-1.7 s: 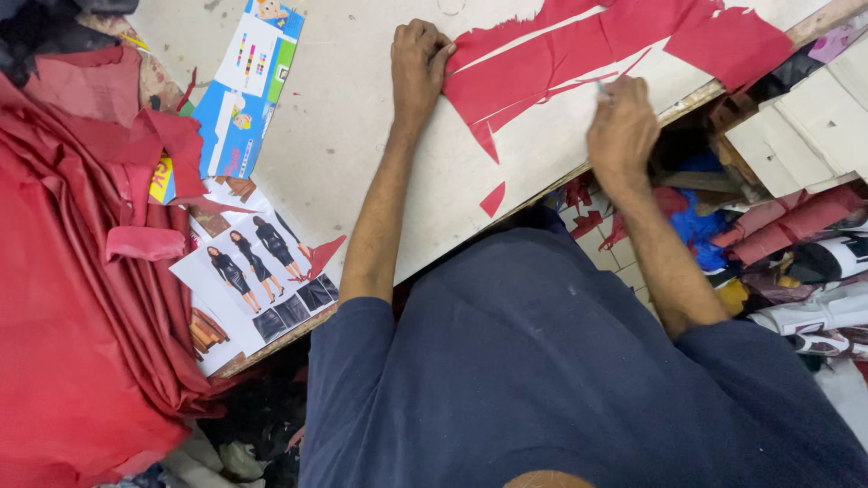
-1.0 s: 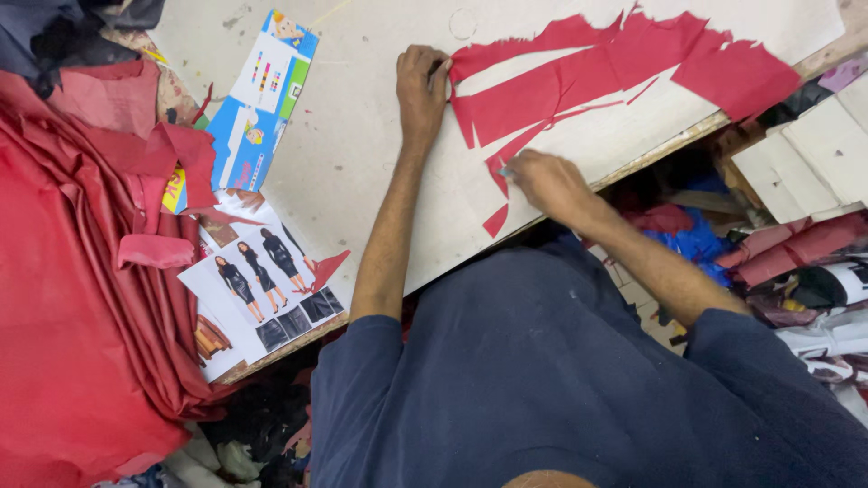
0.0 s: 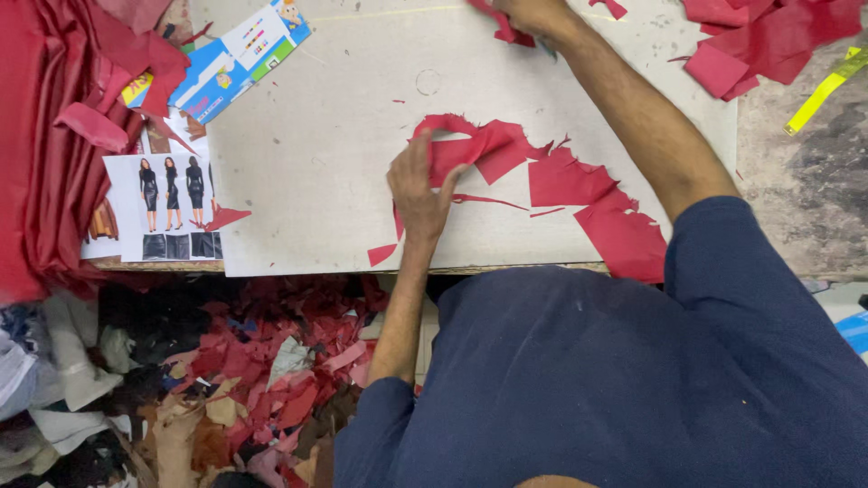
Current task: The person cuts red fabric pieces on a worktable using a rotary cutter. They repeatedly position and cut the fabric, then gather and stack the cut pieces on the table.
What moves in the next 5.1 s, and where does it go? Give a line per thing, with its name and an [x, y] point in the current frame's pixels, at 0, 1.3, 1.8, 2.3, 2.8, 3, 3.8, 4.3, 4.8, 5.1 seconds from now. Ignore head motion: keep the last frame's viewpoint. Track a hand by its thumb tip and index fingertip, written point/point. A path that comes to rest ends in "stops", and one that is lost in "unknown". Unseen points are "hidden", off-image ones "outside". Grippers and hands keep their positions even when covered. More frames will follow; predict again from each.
teal utility knife: [548, 46] [800, 158] [800, 158] [800, 158] [800, 158] [800, 158] [800, 158] [800, 158] [800, 158] [801, 137]
wide jagged red fabric scrap: [536, 169] [519, 193] [341, 383] hidden hidden hidden hidden hidden hidden hidden
long rectangular red fabric strip: [502, 20] hidden hidden outside outside outside hidden hidden hidden hidden
long ragged red fabric piece: hidden hidden hidden hidden outside outside [567, 299] [492, 180] stops
left hand: [459, 168]/[428, 139] [423, 204]/[427, 193] [308, 445]/[297, 438] [197, 278]/[180, 274] [223, 134]/[214, 115] [341, 14]/outside [389, 333]/[404, 324] [348, 156]/[339, 151] [635, 279]/[646, 210] [504, 188]/[488, 145]
right hand: [467, 2]/[482, 4] [557, 172]/[578, 113] [414, 347]/[380, 338] unknown

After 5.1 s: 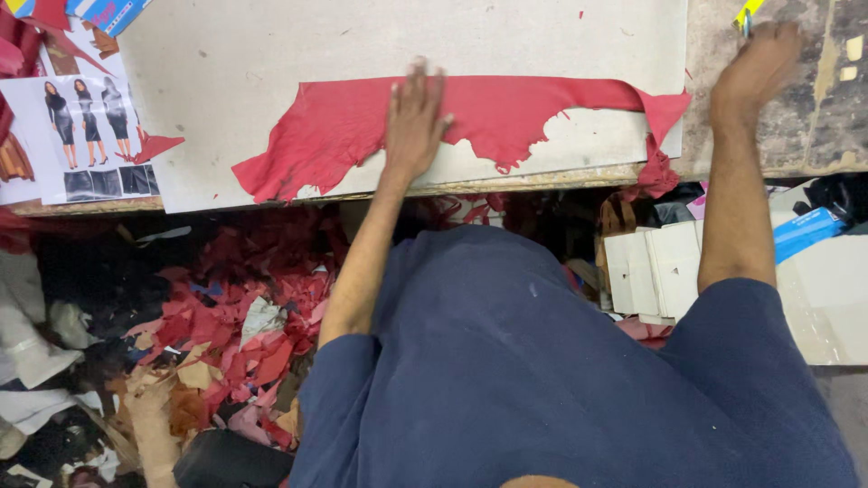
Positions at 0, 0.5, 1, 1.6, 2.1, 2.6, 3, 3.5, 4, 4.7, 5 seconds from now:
teal utility knife: [747, 30] [577, 107] [556, 145] [450, 124] [535, 121] [474, 140] [418, 118] [489, 91] outside [756, 17] [756, 17]
long ragged red fabric piece: [461, 111] [461, 111] [461, 111] [461, 111] [461, 111] [461, 111] [461, 111] [436, 128] [460, 135] [438, 189] [267, 407]
short rectangular red fabric panel: hidden hidden hidden hidden hidden hidden hidden [439, 102] outside outside outside
small ragged red fabric offcut: hidden hidden hidden hidden hidden hidden hidden hidden [646, 113] [553, 155] [511, 146]
left hand: [461, 110]/[441, 63] [540, 81]/[499, 18] [558, 67]/[505, 3] [377, 113]/[359, 74] [374, 112]/[357, 73] [384, 93]/[368, 70] [391, 88]/[374, 70] [367, 102]/[353, 85] [512, 130]/[501, 125] [461, 236]/[467, 229] [333, 370]/[320, 368]
right hand: [765, 29]/[765, 19] [577, 99]/[587, 86] [560, 161]/[564, 139] [436, 128]/[428, 121] [517, 127]/[505, 120] [486, 151]/[486, 136] [426, 139]/[429, 118] [485, 106]/[498, 95] [698, 8]/outside [539, 104]/[529, 78] outside

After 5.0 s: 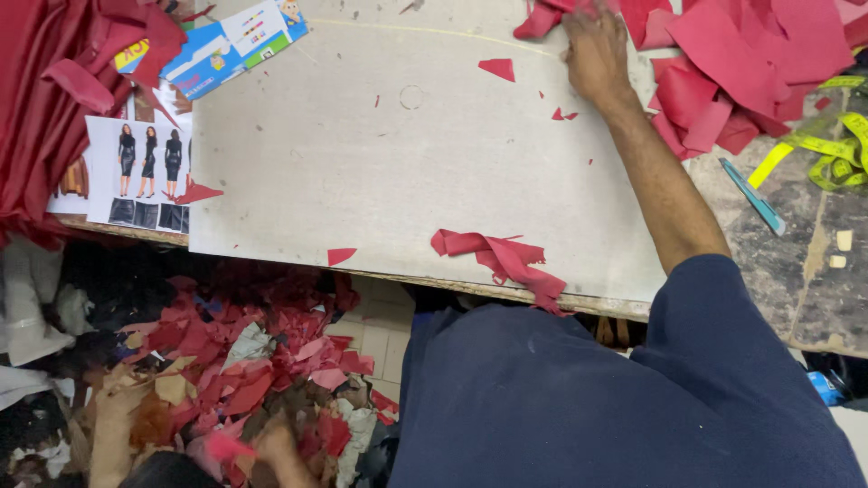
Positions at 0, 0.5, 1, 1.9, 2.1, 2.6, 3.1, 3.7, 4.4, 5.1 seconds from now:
teal utility knife: [753, 197] [753, 197] [753, 197] [753, 197] [753, 197] [739, 181] [690, 212] [542, 223] [438, 169] [540, 201]
peaked red fabric piece: [556, 14] [407, 284] [432, 169] [482, 129] [469, 178] [475, 184] stops
left hand: [302, 421]/[291, 416] [391, 329]/[413, 284] [368, 150]/[366, 142] [363, 104]/[350, 106] [375, 181]/[352, 151] [559, 287]/[572, 212] [484, 210]/[480, 162] [551, 171]/[531, 121] [417, 174]/[388, 138] [412, 173]/[401, 168]
right hand: [562, 49]/[560, 14] [397, 323]/[368, 309] [498, 163]/[505, 163] [607, 175]/[615, 182] [570, 209]/[596, 208] [760, 201]/[769, 173] [677, 251]/[716, 208] [529, 264]/[557, 228] [466, 179]/[447, 162] [563, 245]/[558, 209]

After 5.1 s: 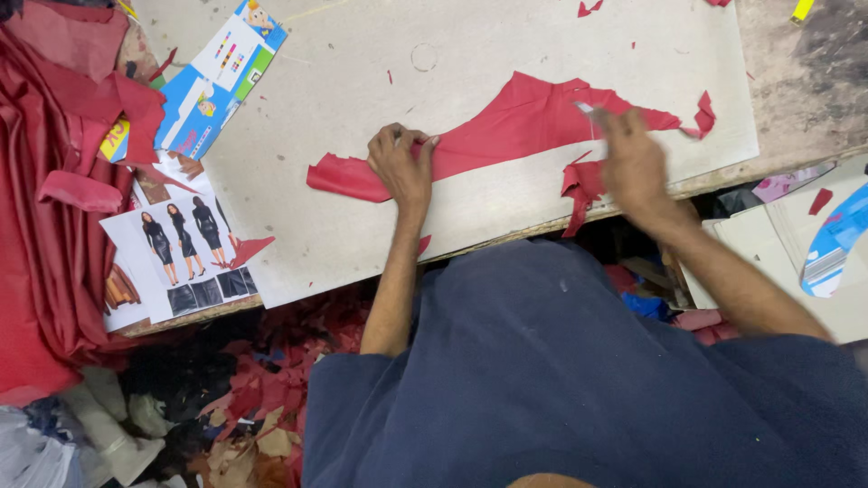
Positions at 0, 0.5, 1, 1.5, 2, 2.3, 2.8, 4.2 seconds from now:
teal utility knife: [587, 111] [466, 189] [652, 55] stops
peaked red fabric piece: [502, 129] [502, 129] [502, 129] [502, 129] [505, 96] [601, 76] stops
tapered red fabric panel: hidden [534, 125] [534, 125] [556, 174] outside outside hidden hidden
left hand: [437, 141]/[424, 141] [433, 139]/[425, 142] [469, 145]/[458, 140] [512, 128]/[504, 124] [582, 95]/[568, 64] outside outside outside
right hand: [618, 147]/[601, 113] [489, 228]/[473, 187] [580, 94]/[577, 66] [612, 184]/[588, 174] outside outside outside outside

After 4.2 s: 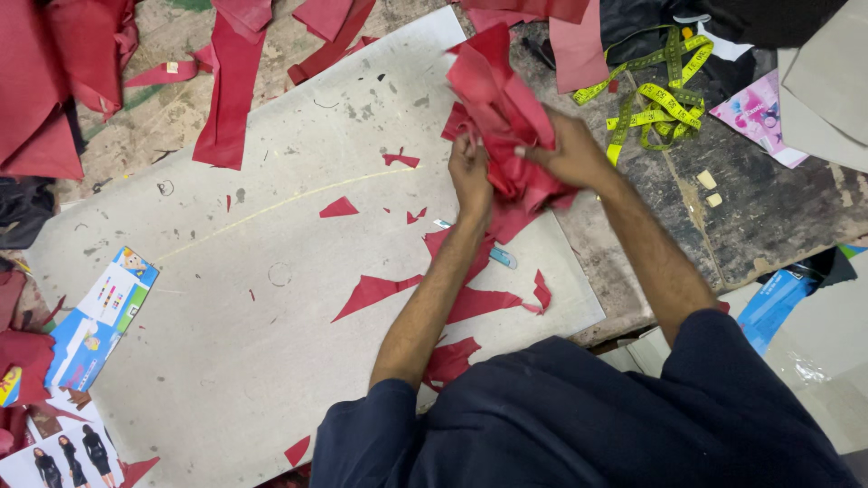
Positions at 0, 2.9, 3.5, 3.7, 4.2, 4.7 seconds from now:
peaked red fabric piece: [454, 253] [466, 294] [432, 276] [377, 322] [431, 305] [336, 423]
stack of red fabric panels: [505, 122] outside stops
long dull red fabric scrap: hidden [361, 36] [342, 88] [347, 93] [345, 163] [366, 341]
small squarish red fabric piece: [513, 220] [513, 220] [513, 220] [513, 220] [513, 220] [492, 217]
left hand: [481, 133]/[487, 129] [428, 303]/[427, 293] [395, 305]/[376, 285] [397, 331]/[384, 317] [390, 326]/[385, 317] [314, 426]/[304, 421]
right hand: [516, 152]/[519, 115] outside [340, 239]/[326, 239] [397, 315]/[379, 311] [353, 252]/[336, 257] [489, 202]/[465, 183]

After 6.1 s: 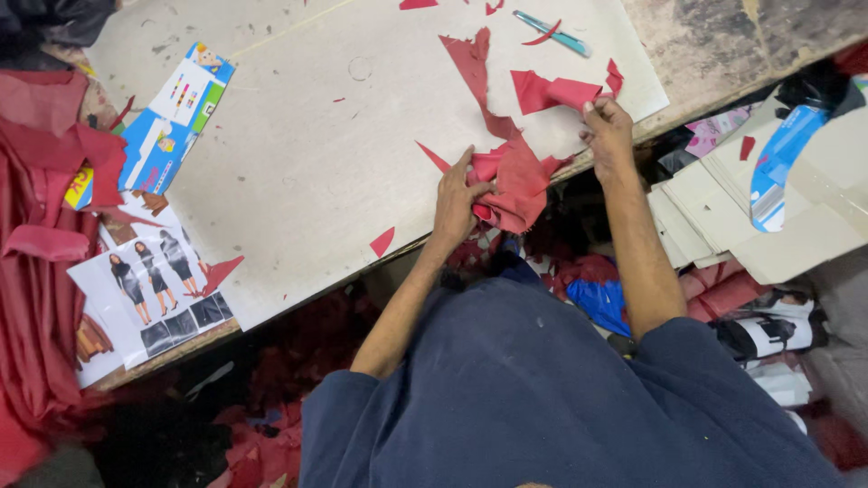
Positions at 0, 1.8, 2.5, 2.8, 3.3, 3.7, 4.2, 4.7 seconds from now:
peaked red fabric piece: [491, 183] [484, 179] [426, 393] [376, 429] hidden hidden hidden hidden
long dull red fabric scrap: [509, 149] [494, 111] [432, 374] hidden hidden hidden hidden hidden
triangular red offcut with tail: [559, 92] [521, 134] hidden hidden hidden hidden hidden hidden
left hand: [481, 205]/[493, 187] [480, 205]/[460, 187] [444, 402]/[422, 407] [381, 421]/[362, 434] [344, 430]/[311, 474] [347, 389]/[302, 433] [338, 342]/[294, 355] [338, 313]/[295, 325]

